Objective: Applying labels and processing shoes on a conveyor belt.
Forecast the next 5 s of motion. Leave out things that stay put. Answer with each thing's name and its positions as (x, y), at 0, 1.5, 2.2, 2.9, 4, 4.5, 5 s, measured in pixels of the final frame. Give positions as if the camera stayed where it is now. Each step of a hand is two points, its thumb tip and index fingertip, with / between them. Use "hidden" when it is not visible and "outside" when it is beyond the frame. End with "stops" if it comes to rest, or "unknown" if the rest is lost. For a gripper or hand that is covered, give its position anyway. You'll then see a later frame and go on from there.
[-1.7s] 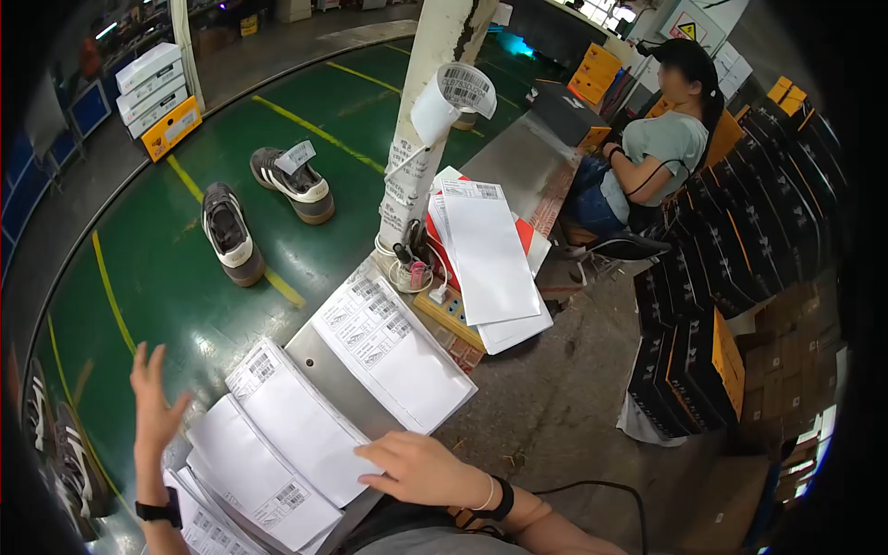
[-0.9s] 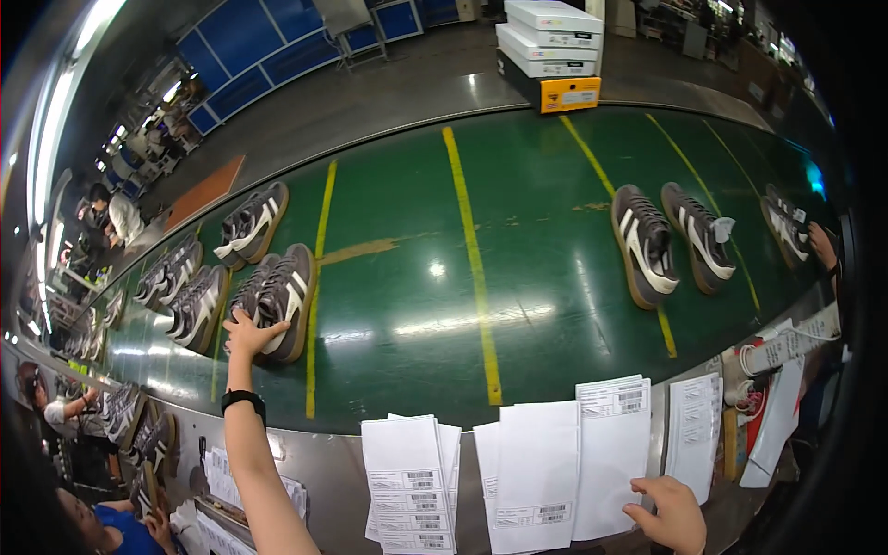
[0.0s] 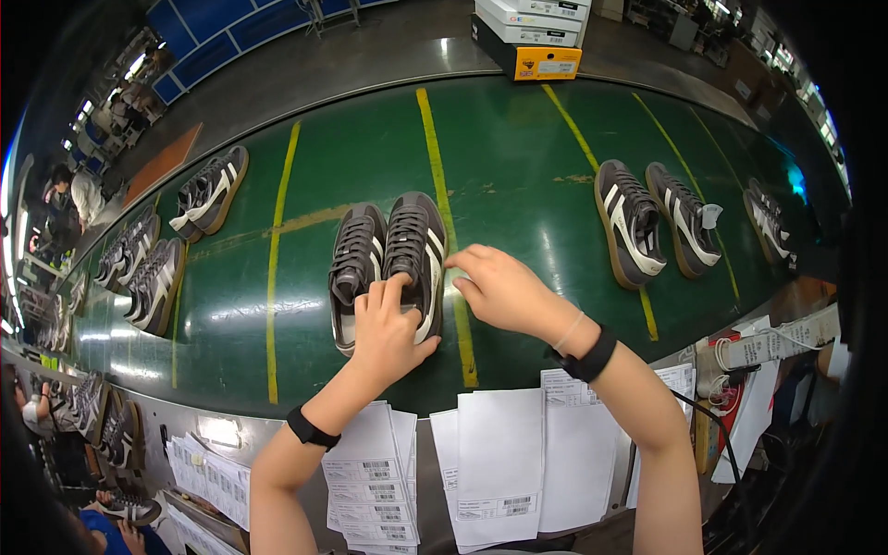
grey sneaker with white stripes: (357, 271) (351, 279) (397, 379) (507, 341) (507, 341) (434, 273) (467, 257)
grey sneaker with white stripes: (413, 257) (527, 252) stops
white barcode label strip: hidden hidden hidden hidden (684, 491) (657, 354) (568, 237)
bundle of white label sheets: (674, 402) (674, 402) (674, 402) (635, 437) (642, 448) (630, 453) (630, 453)
left hand: (432, 345)/(414, 322) (392, 359)/(374, 352) (437, 513)/(401, 504) (647, 402)/(643, 363) (670, 401)/(660, 387) (455, 345)/(440, 292) (436, 297)/(426, 275)
right hand: (459, 283)/(454, 268) (401, 297)/(401, 274) (413, 375)/(421, 366) (651, 460)/(667, 448) (697, 499)/(704, 498) (639, 344)/(662, 316) (579, 267)/(622, 218)

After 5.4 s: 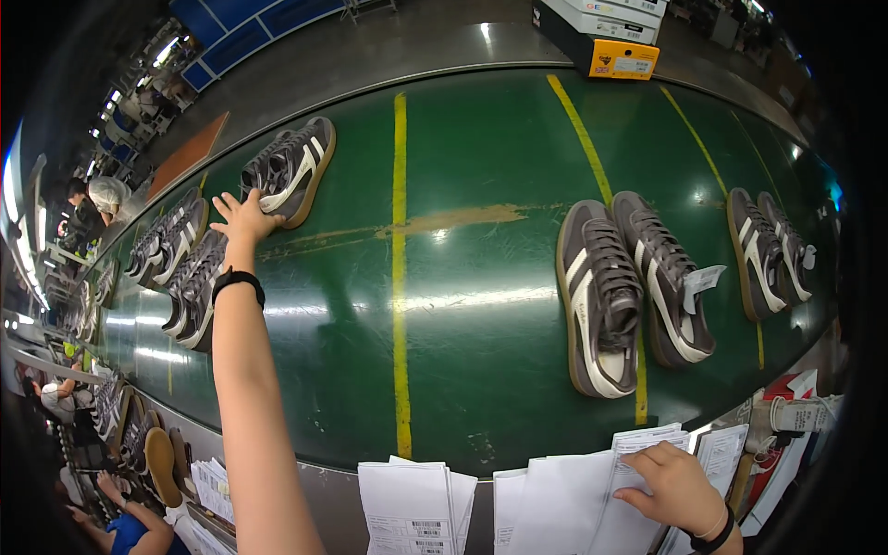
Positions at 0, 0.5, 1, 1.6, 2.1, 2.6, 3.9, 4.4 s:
grey sneaker with white stripes: (266, 169) (291, 276) (313, 363) (313, 363) (359, 329) (417, 403) (465, 462) (485, 450)
grey sneaker with white stripes: (301, 171) (357, 267) (424, 331) (398, 453) (431, 320) (467, 338) stops
left hand: (281, 225)/(258, 192) (358, 339)/(337, 313) (450, 419)/(430, 402) outside/(463, 546) (426, 408)/(403, 393) (486, 470)/(457, 438) outside/(483, 533) outside/(492, 528)
right hand: (619, 497)/(629, 462) (592, 486)/(598, 452) (439, 348)/(435, 311) (464, 429)/(445, 423) (400, 336)/(368, 314) (458, 391)/(414, 355) (480, 469)/(470, 446) (480, 463)/(474, 444)

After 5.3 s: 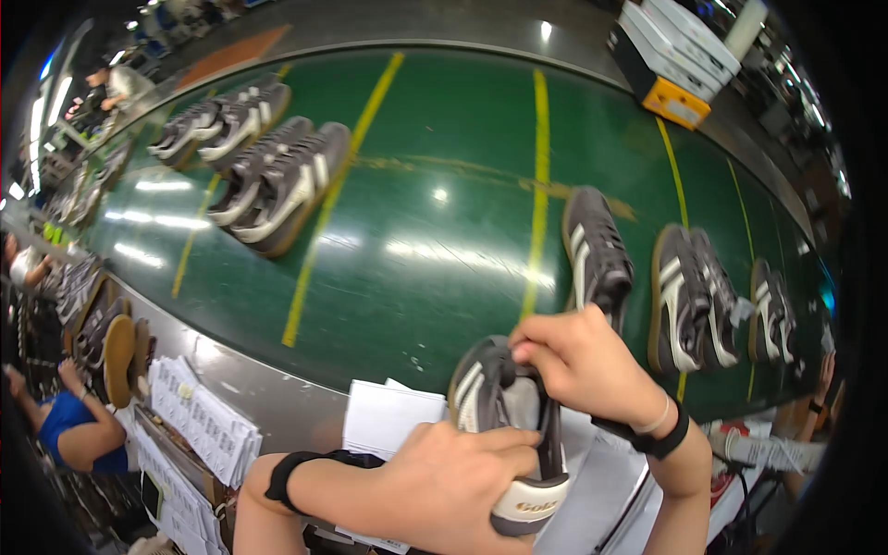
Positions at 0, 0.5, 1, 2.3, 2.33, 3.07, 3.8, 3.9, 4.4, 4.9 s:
grey sneaker with white stripes: (506, 423) (494, 434) (514, 243) (514, 243) (514, 243) (514, 243) (617, 290) (621, 292) (679, 339) (679, 339)
white barcode label strip: hidden hidden hidden outside outside (680, 286) (738, 343) stops
bundle of white label sheets: hidden hidden (651, 495) (650, 487) (655, 489) (664, 511) stops
left hand: (516, 543)/(519, 473) (513, 528)/(519, 471) (637, 485)/(653, 462) (665, 457)/(673, 442) (665, 454)/(674, 442) (541, 538)/(580, 504) outside/(552, 548) outside outside outside
right hand: (525, 351)/(524, 351) (578, 392)/(592, 359) (667, 507)/(677, 499) outside outside (678, 286)/(695, 278) (633, 394)/(681, 356) (602, 409)/(643, 370) (531, 342)/(560, 316) (524, 293)/(535, 279)

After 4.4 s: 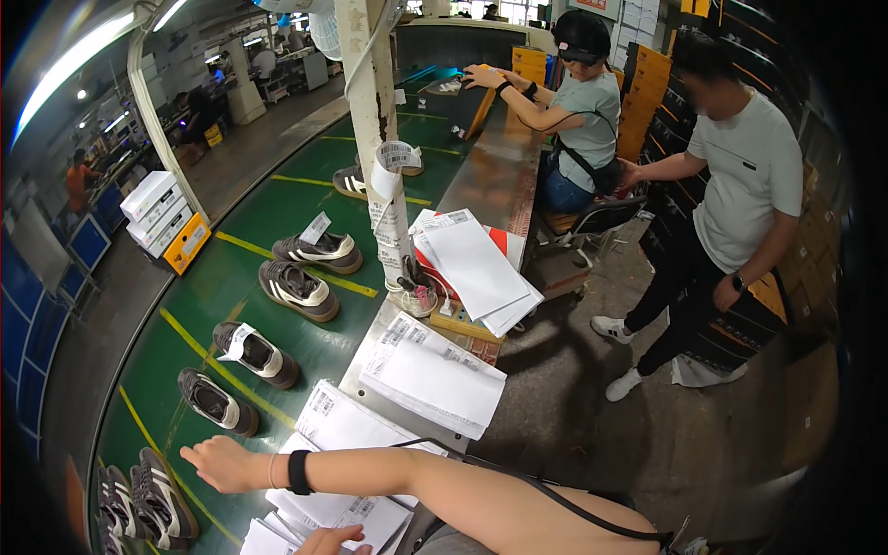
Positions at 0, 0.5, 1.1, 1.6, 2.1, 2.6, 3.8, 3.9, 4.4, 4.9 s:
left hand: (366, 553)/(357, 529) (411, 493)/(420, 471) (378, 495)/(379, 465) (309, 544)/(307, 532) (344, 529)/(324, 512) (320, 513)/(302, 519) (278, 469)/(264, 462) (281, 471)/(266, 468) (278, 480)/(264, 479) (304, 529)/(286, 530)
right hand: (205, 474)/(192, 455) (203, 459)/(198, 450) (199, 497)/(195, 491) (205, 463)/(210, 457) (133, 419)/(143, 432) (154, 416)/(162, 423) (262, 450)/(260, 444) (248, 452)/(248, 448) (206, 452)/(215, 450) (207, 495)/(216, 489)

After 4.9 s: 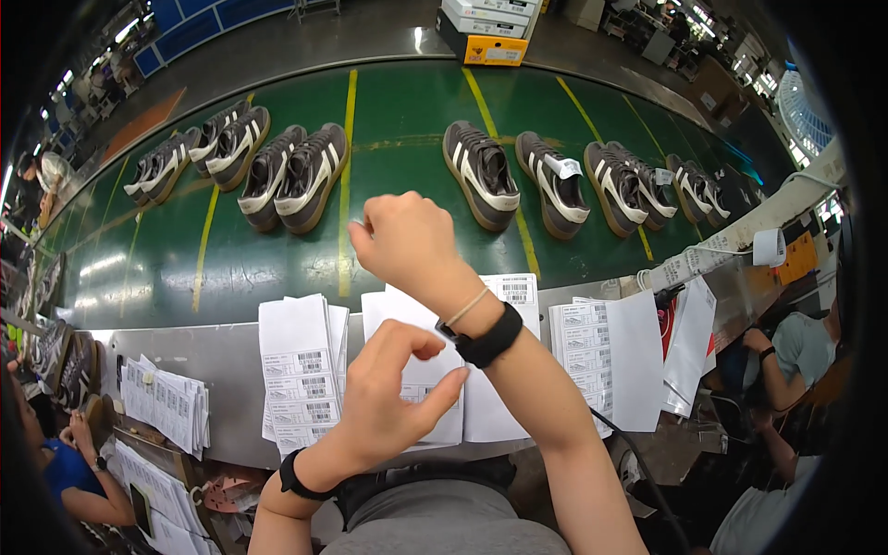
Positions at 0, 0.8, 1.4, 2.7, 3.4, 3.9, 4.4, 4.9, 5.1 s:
grey sneaker with white stripes: (272, 176) (272, 176) (272, 176) (272, 176) (272, 176) (272, 176) (272, 176) (300, 166) (309, 167)
grey sneaker with white stripes: (312, 176) (312, 176) (312, 176) (321, 158) (327, 264) (349, 302) (381, 338) (401, 206) (493, 186)
left hand: (455, 371)/(440, 357) (461, 406)/(432, 406) (366, 413)/(356, 410) (321, 227)/(313, 212) (321, 301)/(304, 274) (375, 331)/(343, 328) (383, 338)/(350, 326) (300, 217)/(289, 188) (294, 219)/(282, 203)
right hand: (358, 230)/(373, 236) (350, 211)/(371, 229) (311, 234)/(322, 265) (322, 183)/(321, 158) (299, 230)/(306, 222) (346, 255)/(353, 243) (346, 236)/(348, 243) (385, 170)/(386, 164) (342, 199)/(347, 189)

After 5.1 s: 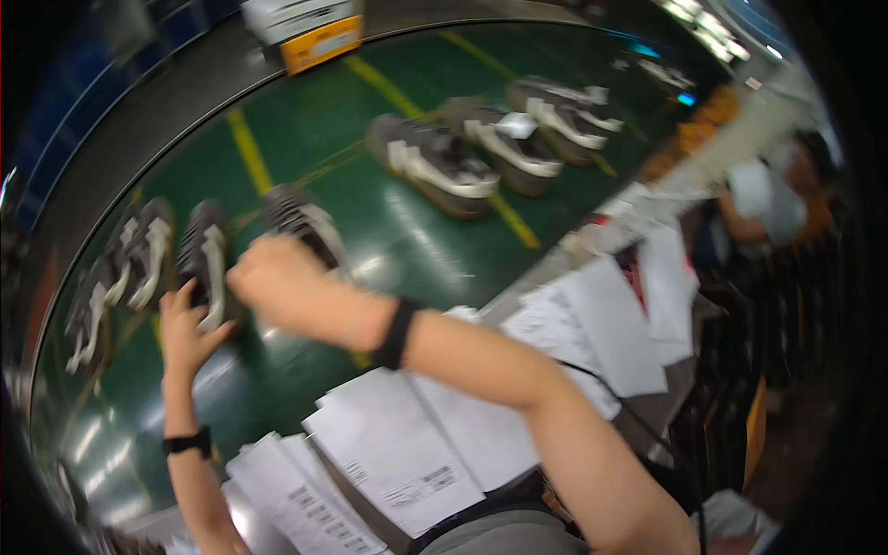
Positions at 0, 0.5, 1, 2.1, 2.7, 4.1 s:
grey sneaker with white stripes: (205, 264) (225, 360) (352, 342) (324, 220) stops
bundle of white label sheets: (590, 333) (590, 333) (590, 333) (629, 304) (597, 321) (489, 329)
left hand: (218, 334)/(198, 323) (264, 398)/(247, 372) (427, 413)/(386, 415) (588, 314)/(581, 283) (573, 280)/(559, 271) (495, 316)/(465, 281)
right hand: (250, 305)/(249, 290) (226, 352)/(214, 314) (328, 299)/(328, 297) (667, 311)/(680, 307) (615, 375)/(619, 368) (663, 229)/(667, 221)

